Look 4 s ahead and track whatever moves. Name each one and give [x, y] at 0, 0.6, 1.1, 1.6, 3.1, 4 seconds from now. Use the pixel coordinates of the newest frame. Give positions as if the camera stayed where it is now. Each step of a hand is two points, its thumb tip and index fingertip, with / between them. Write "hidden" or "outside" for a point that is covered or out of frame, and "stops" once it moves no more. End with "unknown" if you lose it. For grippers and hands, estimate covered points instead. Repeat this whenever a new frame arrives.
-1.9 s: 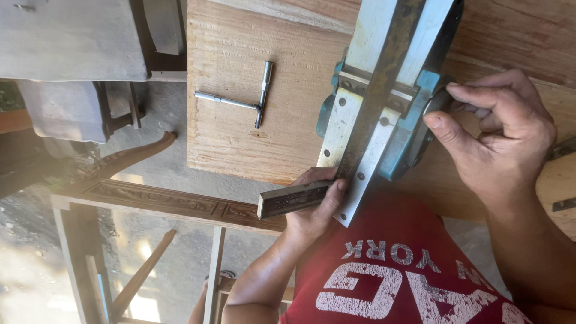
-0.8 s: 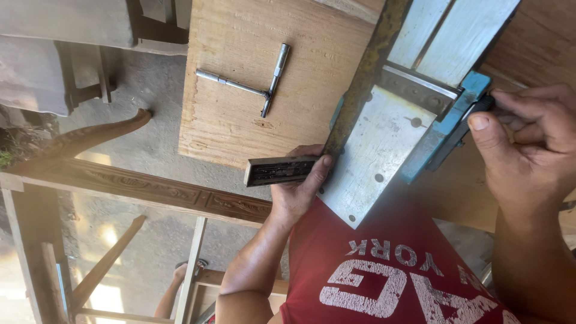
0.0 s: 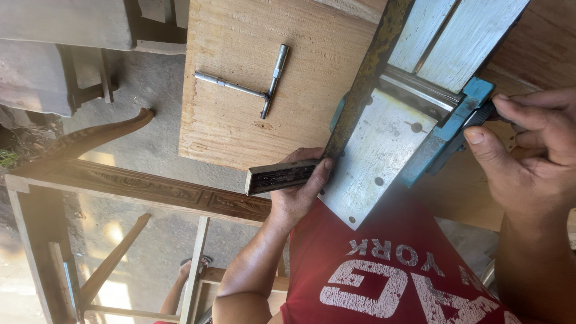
teal electric hand planer: [420, 96] [434, 103] [407, 90] [393, 81] [447, 96] [436, 83]
yellow and black try square: [364, 90] [333, 48] outside stops
left hand: [328, 167]/[323, 155] [318, 100]/[312, 88] [338, 145]/[293, 83] [357, 197]/[311, 124] [420, 197]/[393, 125] [394, 196]/[381, 128]
right hand: [471, 133]/[501, 107] [494, 131]/[518, 110] [468, 116]/[495, 90] [494, 105]/[490, 93] [488, 20]/[474, 42] [513, 13]/[487, 17]

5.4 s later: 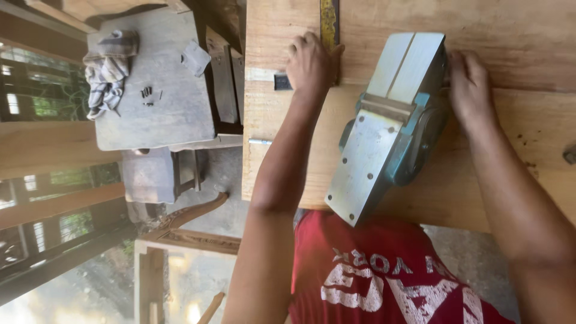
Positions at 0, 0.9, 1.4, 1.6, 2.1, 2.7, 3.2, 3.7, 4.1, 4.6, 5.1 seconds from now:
teal electric hand planer: [390, 112] [387, 101] [392, 103] [393, 102] [392, 101] stops
yellow and black try square: [329, 31] [376, 122] [379, 123] [380, 123] [380, 121] [359, 106] stops
left hand: [343, 46]/[311, 40] [349, 156]/[346, 118] [352, 157]/[351, 121] [352, 158]/[350, 122] [351, 157]/[347, 121] [336, 138]/[333, 103] [333, 137]/[330, 103] [333, 134]/[327, 100] [332, 142]/[328, 106] stops
right hand: [456, 54]/[446, 55] [412, 125]/[434, 107] [412, 129]/[434, 108] [413, 129]/[434, 108] [411, 128]/[432, 105] [424, 122]/[444, 105] [421, 127]/[438, 105] [417, 126]/[436, 104] [419, 121]/[437, 103] [418, 127]/[433, 105] [416, 128]/[432, 106]

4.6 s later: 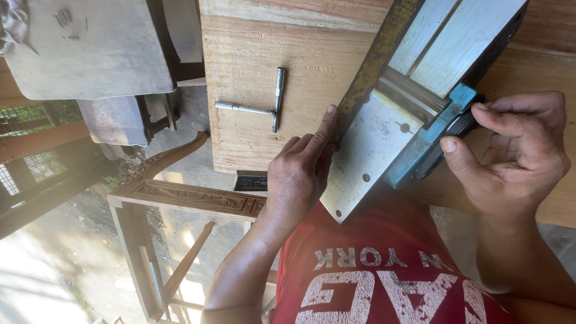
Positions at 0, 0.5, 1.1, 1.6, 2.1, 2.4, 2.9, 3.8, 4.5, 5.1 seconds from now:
teal electric hand planer: [414, 97] [414, 97] [413, 97] [420, 104] [422, 110] [422, 112] [439, 121] [418, 84] [412, 104] [430, 99]
yellow and black try square: [363, 83] [363, 84] [362, 81] [400, 109] [398, 111] [396, 109] [375, 94] [272, 32] stops
metal T-handle socket wrench: [266, 112] [266, 112] [266, 112] [266, 112] [266, 112] [266, 112] [266, 112] [279, 113] [344, 158] [400, 136]
left hand: [332, 148]/[332, 107] [333, 147]/[333, 107] [331, 149]/[330, 107] [361, 188]/[366, 144] [361, 188]/[366, 146] [360, 189]/[364, 147] [358, 182]/[361, 147] [262, 126]/[275, 113] [370, 162]/[383, 142] [400, 148]/[375, 135]
right hand: [450, 140]/[477, 115] [446, 141]/[475, 116] [446, 141]/[475, 116] [451, 139]/[484, 119] [445, 146]/[480, 128] [444, 145]/[474, 127] [452, 147]/[485, 129] [482, 110]/[505, 101] [462, 143]/[500, 132] [457, 132]/[526, 129]

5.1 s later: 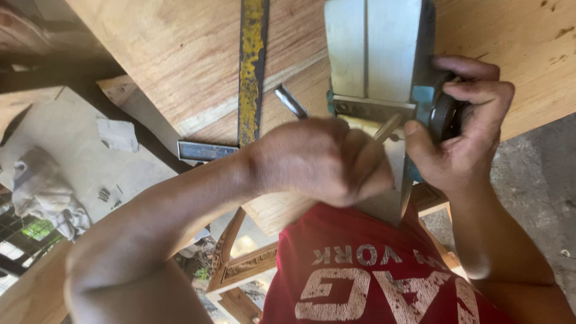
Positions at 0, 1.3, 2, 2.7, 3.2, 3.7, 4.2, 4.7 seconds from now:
teal electric hand planer: [378, 106] [379, 108] [392, 103] [363, 106] [357, 112] stops
metal T-handle socket wrench: [383, 133] [381, 149] [350, 167] [301, 131] [304, 128] [303, 128] [301, 124] [299, 124]
left hand: [375, 156]/[351, 158] [397, 153]/[366, 164] [329, 152]/[369, 175] [329, 135]/[315, 118] [319, 131]/[317, 130] [317, 125]/[314, 126] [315, 121]/[314, 110] [312, 120]/[313, 114]
right hand: [415, 117]/[461, 91] [406, 124]/[459, 96] [414, 124]/[479, 86] [427, 114]/[436, 92] [415, 119]/[417, 100] [420, 110]/[419, 99] [410, 115]/[418, 104] [401, 117]/[410, 104]

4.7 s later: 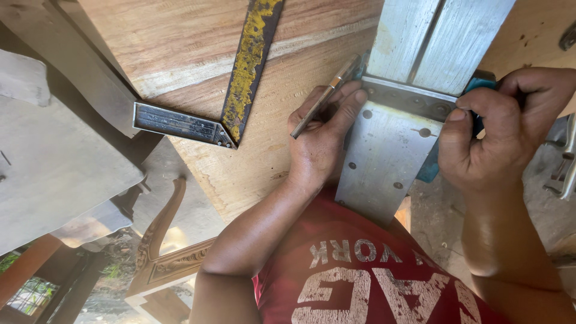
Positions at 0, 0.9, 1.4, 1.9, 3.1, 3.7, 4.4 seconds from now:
teal electric hand planer: [410, 99] [422, 95] [428, 110] [428, 93] [407, 88] [408, 90] [422, 98]
metal T-handle socket wrench: [322, 100] [331, 152] [342, 139] [326, 97] [319, 82] [317, 84] [333, 107]
left hand: [362, 99]/[359, 92] [357, 109]/[365, 87] [384, 105]/[380, 117] [362, 94]/[357, 88] [354, 88]/[351, 83] [354, 91]/[349, 86] [369, 103]/[359, 93]
right hand: [458, 114]/[469, 101] [461, 105]/[502, 58] [462, 121]/[514, 65] [467, 110]/[508, 85] [458, 107]/[469, 101] [447, 107]/[492, 56] [459, 118]/[509, 75]

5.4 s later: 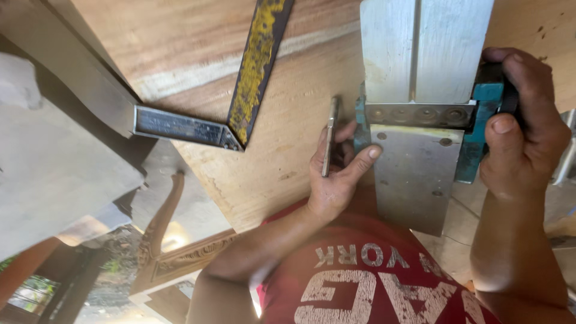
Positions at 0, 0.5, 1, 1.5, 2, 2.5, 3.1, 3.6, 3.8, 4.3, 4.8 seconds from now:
teal electric hand planer: [419, 115] [417, 126] [419, 164] [421, 160] [417, 161] [415, 164] [413, 165] [413, 129] [420, 129] [428, 114] [425, 119]
metal T-handle socket wrench: [330, 137] [310, 148] [465, 133] [475, 126] [475, 134] [474, 137] [481, 143] [396, 201] [404, 185] [441, 150] [444, 149]
left hand: [377, 153]/[357, 125] [349, 151]/[342, 138] [475, 134]/[471, 125] [466, 123]/[458, 119] [468, 122]/[450, 114] [465, 114]/[453, 105] [479, 111]/[456, 100] [431, 199]/[405, 211] [418, 190]/[420, 197] [422, 160]/[464, 178] [441, 169]/[434, 135]
right hand: [493, 127]/[505, 68] [483, 136]/[494, 84] [469, 131]/[511, 71] [455, 130]/[501, 67] [454, 124]/[483, 86] [453, 128]/[480, 98] [454, 132]/[477, 110] [464, 130]/[494, 79] [466, 129]/[497, 78] [467, 125]/[499, 77] [466, 126]/[490, 83]

